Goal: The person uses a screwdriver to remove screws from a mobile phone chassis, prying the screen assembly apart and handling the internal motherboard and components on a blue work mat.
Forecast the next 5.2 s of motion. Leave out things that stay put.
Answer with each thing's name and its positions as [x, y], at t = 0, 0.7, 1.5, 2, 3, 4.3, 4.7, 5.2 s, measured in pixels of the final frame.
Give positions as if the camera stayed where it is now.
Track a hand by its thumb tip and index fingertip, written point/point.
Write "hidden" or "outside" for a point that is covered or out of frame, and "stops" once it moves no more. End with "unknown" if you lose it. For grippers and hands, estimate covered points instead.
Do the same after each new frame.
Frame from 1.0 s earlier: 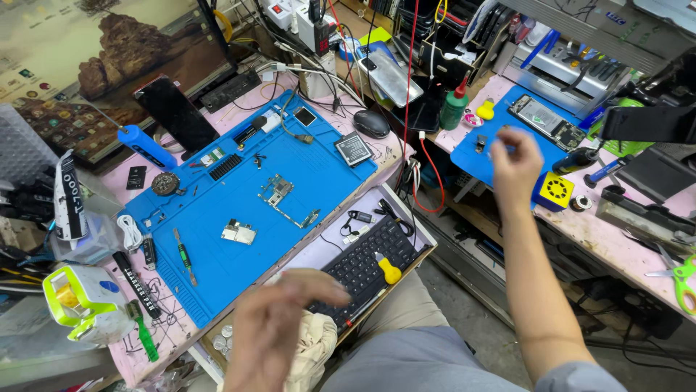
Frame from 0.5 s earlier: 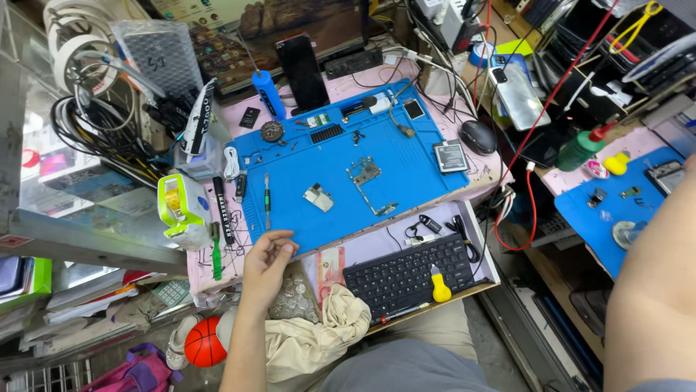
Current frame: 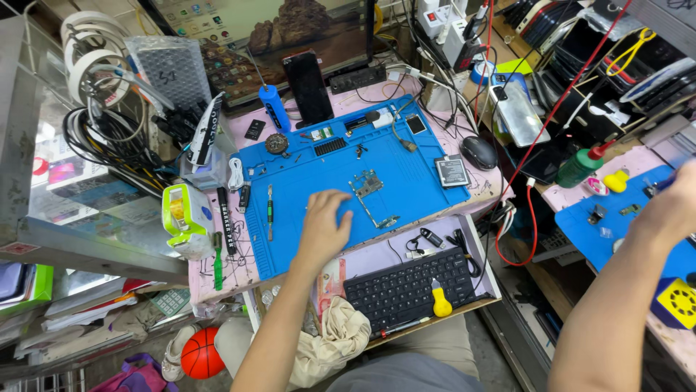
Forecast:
phone motherboard: [367, 186] [371, 177] [395, 195] stops
blue-handled cutting pliers: hidden [455, 225] [439, 228] [437, 216] [379, 173] [385, 170] stops
left hand: [348, 213]/[349, 198] [371, 191]/[365, 155] [380, 210]/[384, 186] [330, 268]/[334, 244] [362, 264]/[361, 246] [339, 335]/[337, 325] [342, 343]/[336, 327] [345, 321]/[345, 314]
right hand: [683, 188]/[690, 187] [459, 240]/[459, 238] [438, 238]/[443, 234] [432, 225]/[439, 218] [381, 187]/[386, 176] [422, 37]/[428, 28] [404, 43]/[421, 19] [465, 211]/[461, 203]

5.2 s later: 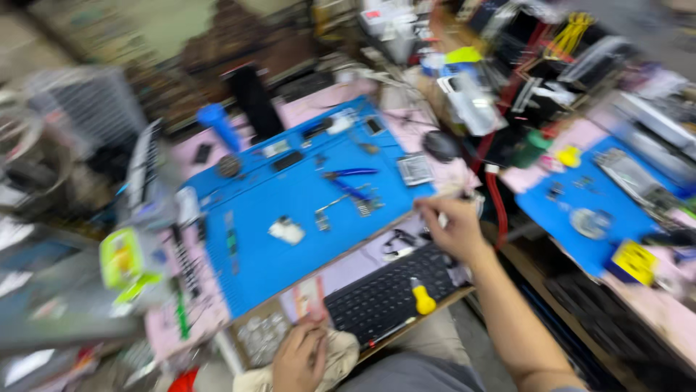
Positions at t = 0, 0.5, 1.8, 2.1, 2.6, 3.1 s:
black tweezers: hidden hidden [582, 313] [473, 306] [344, 298] [254, 293]
black corded tool handle: hidden hidden hidden hidden [663, 391] outside
left hand: [325, 341]/[324, 333] [354, 344]/[355, 337] [420, 365]/[423, 343] [389, 332]/[390, 319] [277, 304]/[275, 297] [275, 297]/[271, 291]
right hand: [426, 210]/[421, 203] outside [626, 327]/[617, 316] [463, 325]/[467, 309] [647, 373]/outside [667, 387]/[669, 388]

